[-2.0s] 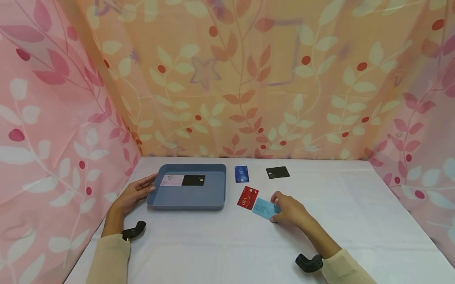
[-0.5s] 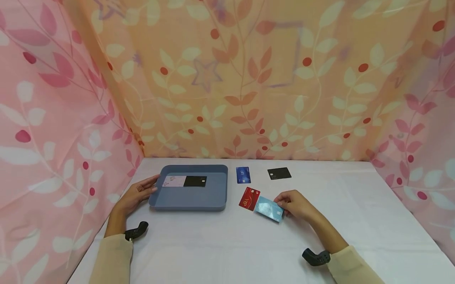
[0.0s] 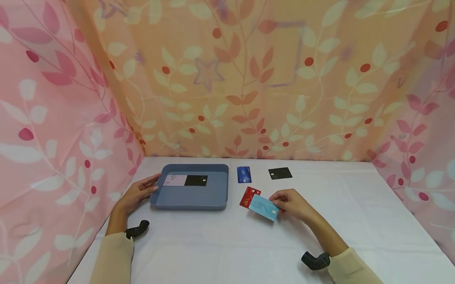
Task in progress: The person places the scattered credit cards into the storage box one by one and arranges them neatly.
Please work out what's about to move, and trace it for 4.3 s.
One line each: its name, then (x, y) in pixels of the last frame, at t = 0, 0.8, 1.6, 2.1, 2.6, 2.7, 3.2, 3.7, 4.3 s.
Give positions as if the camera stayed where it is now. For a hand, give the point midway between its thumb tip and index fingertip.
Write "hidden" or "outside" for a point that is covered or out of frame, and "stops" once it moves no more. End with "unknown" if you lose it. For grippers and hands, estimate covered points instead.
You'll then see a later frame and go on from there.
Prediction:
light blue credit card: (264, 207) (251, 194) (234, 182) (223, 177) (216, 177) (214, 176) (211, 177) stops
right hand: (270, 203) (257, 189) (240, 176) (228, 171) (220, 171) (220, 171) (216, 171) (212, 170) (211, 172)

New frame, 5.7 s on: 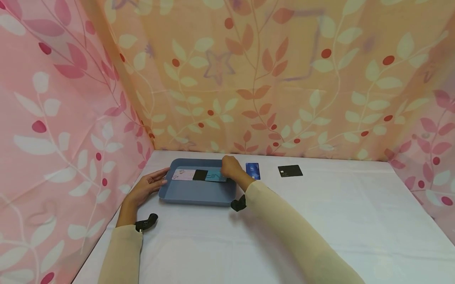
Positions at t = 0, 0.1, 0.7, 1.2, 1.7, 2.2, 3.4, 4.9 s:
right hand: (223, 169) (223, 169) (223, 168) (225, 168) (232, 175) (247, 181) (258, 190) (262, 197)

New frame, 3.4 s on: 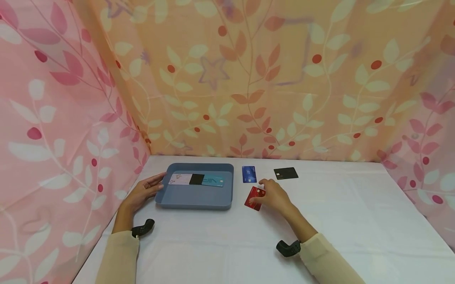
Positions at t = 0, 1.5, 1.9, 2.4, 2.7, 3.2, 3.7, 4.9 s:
red VIP credit card: (255, 198) (257, 201) (259, 203) (263, 204) (267, 204) (267, 202) (260, 195) (229, 196)
right hand: (255, 193) (258, 200) (263, 197) (268, 196) (269, 195) (269, 191) (266, 188) (237, 188)

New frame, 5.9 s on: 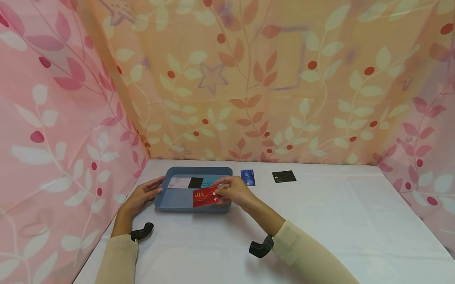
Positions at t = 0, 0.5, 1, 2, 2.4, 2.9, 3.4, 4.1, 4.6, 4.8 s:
red VIP credit card: (207, 196) (200, 195) (194, 194) (186, 196) (184, 196) (180, 197) (178, 196) (175, 197) stops
right hand: (213, 188) (205, 187) (199, 187) (191, 190) (188, 191) (186, 193) (185, 191) stops

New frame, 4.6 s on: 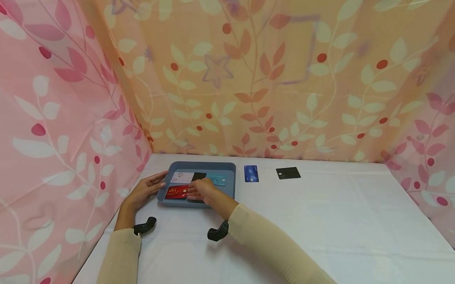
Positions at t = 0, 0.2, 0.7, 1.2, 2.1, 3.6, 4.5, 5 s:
right hand: (187, 186) (186, 187) (185, 187) (186, 187) (190, 189) (233, 188) (260, 172) (277, 168)

